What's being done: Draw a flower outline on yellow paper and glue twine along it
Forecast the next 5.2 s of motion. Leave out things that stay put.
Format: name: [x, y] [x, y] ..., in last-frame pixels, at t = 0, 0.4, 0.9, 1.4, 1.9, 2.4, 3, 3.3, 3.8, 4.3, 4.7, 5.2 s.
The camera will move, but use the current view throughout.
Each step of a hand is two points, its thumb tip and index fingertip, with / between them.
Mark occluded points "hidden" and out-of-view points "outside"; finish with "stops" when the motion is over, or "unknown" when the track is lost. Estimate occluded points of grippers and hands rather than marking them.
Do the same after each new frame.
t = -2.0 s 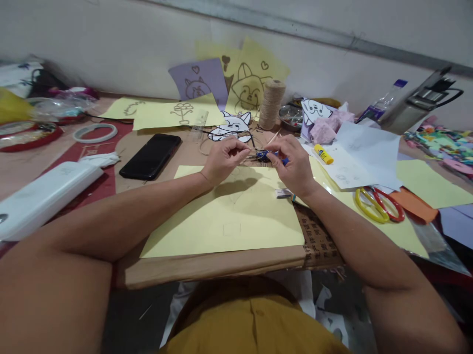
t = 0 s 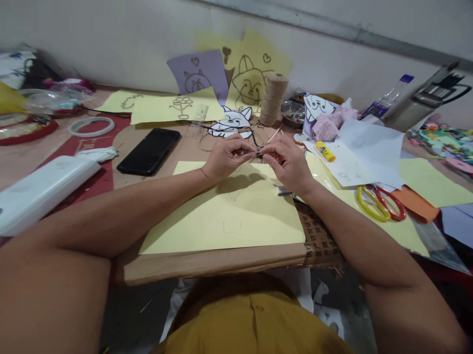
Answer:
blue hot glue gun: [271, 153] [271, 153] [271, 153] [271, 153] [271, 153] [271, 153] [271, 153] [271, 153] [271, 153] [271, 153] [271, 153] [276, 144]
piece of brown twine: [256, 153] [257, 152] [257, 155] [257, 153] [256, 153] [254, 151] [257, 151] [260, 152] [262, 156] [262, 157] [251, 146] [237, 138]
left hand: [261, 154]/[255, 155] [260, 153]/[255, 155] [256, 158]/[258, 160] [257, 155]/[255, 158] [258, 156]/[257, 160] [260, 153]/[257, 158] [260, 150]/[257, 154] [262, 153]/[259, 159] [268, 160]/[260, 164] [266, 161]/[259, 163] [257, 148]/[247, 147] [235, 138]/[234, 139]
right hand: [263, 156]/[260, 156] [263, 157]/[259, 156] [263, 158]/[257, 157] [266, 154]/[261, 154] [262, 157]/[252, 154] [260, 160]/[248, 151] [265, 155]/[267, 156] [261, 155]/[263, 149] [264, 153]/[269, 161] [264, 154]/[270, 162] [277, 145]/[287, 153] [284, 152]/[288, 156]

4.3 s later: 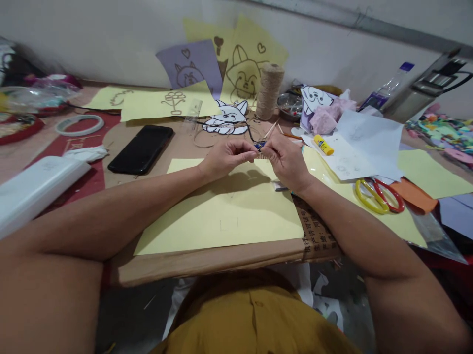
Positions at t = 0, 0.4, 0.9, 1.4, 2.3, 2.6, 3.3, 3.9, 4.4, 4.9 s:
blue hot glue gun: [261, 146] [261, 146] [276, 137] [257, 139] [247, 150] [248, 151] [252, 148] [254, 152] [247, 154] [246, 156]
piece of brown twine: [258, 152] [246, 142] [232, 134] [233, 135] [193, 139] stops
left hand: [262, 156]/[255, 159] [252, 142]/[242, 142] [230, 134]/[229, 135] [233, 135]/[231, 139] [235, 136]/[232, 139] [234, 136]/[232, 139] [236, 141]/[236, 144] stops
right hand: [259, 149]/[266, 157] [273, 139]/[284, 148] [280, 146]/[285, 150] [265, 155]/[268, 141] [262, 163]/[260, 151] [263, 164]/[260, 150] [264, 161]/[267, 155] [263, 165]/[264, 158] stops

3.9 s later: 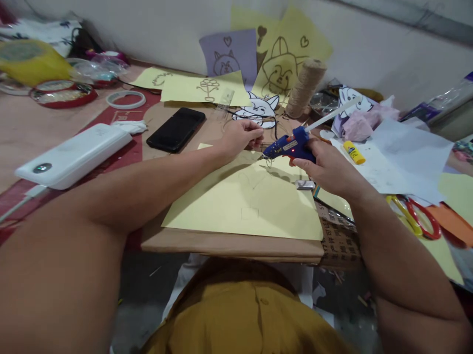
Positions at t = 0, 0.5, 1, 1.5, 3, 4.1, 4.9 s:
blue hot glue gun: [292, 145] [284, 145] [282, 148] [280, 149] [277, 150] stops

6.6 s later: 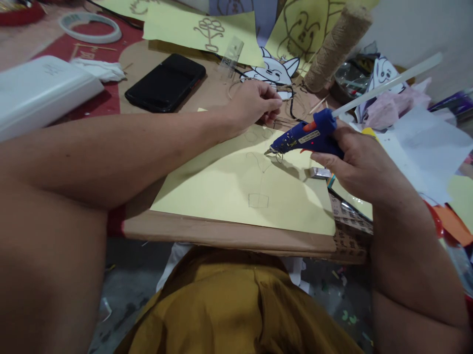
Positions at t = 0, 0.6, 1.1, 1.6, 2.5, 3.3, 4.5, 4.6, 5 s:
blue hot glue gun: [310, 135] [310, 135] [310, 143] [310, 144] [311, 149] [316, 139] [311, 136] stops
right hand: [311, 156]/[311, 145] [311, 155]/[311, 147] [311, 163]/[309, 151] [310, 163]/[308, 153] [316, 169]/[320, 163] [318, 162]/[329, 157] [310, 155]/[314, 153] [310, 154]/[315, 153] [311, 156]/[320, 153]

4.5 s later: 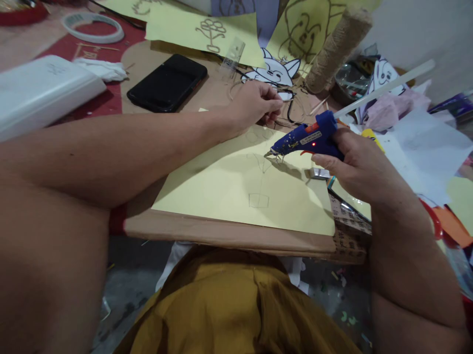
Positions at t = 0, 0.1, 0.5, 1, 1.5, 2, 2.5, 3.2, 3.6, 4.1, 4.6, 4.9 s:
blue hot glue gun: [311, 137] [310, 136] [311, 137] [310, 136] [309, 145] [310, 139] [311, 134] [312, 129] [311, 129] [310, 126] stops
right hand: [310, 155]/[314, 154] [310, 155]/[315, 154] [311, 157]/[320, 154] [310, 156]/[317, 152] [310, 164]/[320, 160] [310, 158]/[311, 150] [310, 154]/[306, 137] [310, 151]/[309, 137] [309, 150]/[315, 143] [306, 146]/[311, 142] [305, 145]/[310, 137] [304, 145]/[308, 137]

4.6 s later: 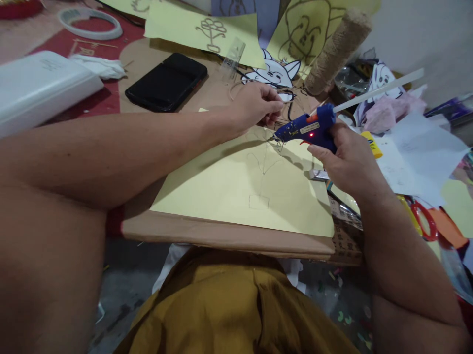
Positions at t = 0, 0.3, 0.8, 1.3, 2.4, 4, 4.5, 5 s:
blue hot glue gun: [310, 126] [311, 126] [310, 127] [315, 125] [351, 115] [358, 131] stops
piece of brown twine: [231, 88] [231, 89] [231, 88] [231, 88] hidden hidden [181, 79] [191, 100]
right hand: [305, 147]/[311, 139] [304, 146]/[308, 138] [304, 146]/[307, 138] [304, 143]/[312, 138] [338, 110]/[333, 129] [343, 118]/[350, 107] [264, 131]/[264, 132] [273, 136]/[270, 138]

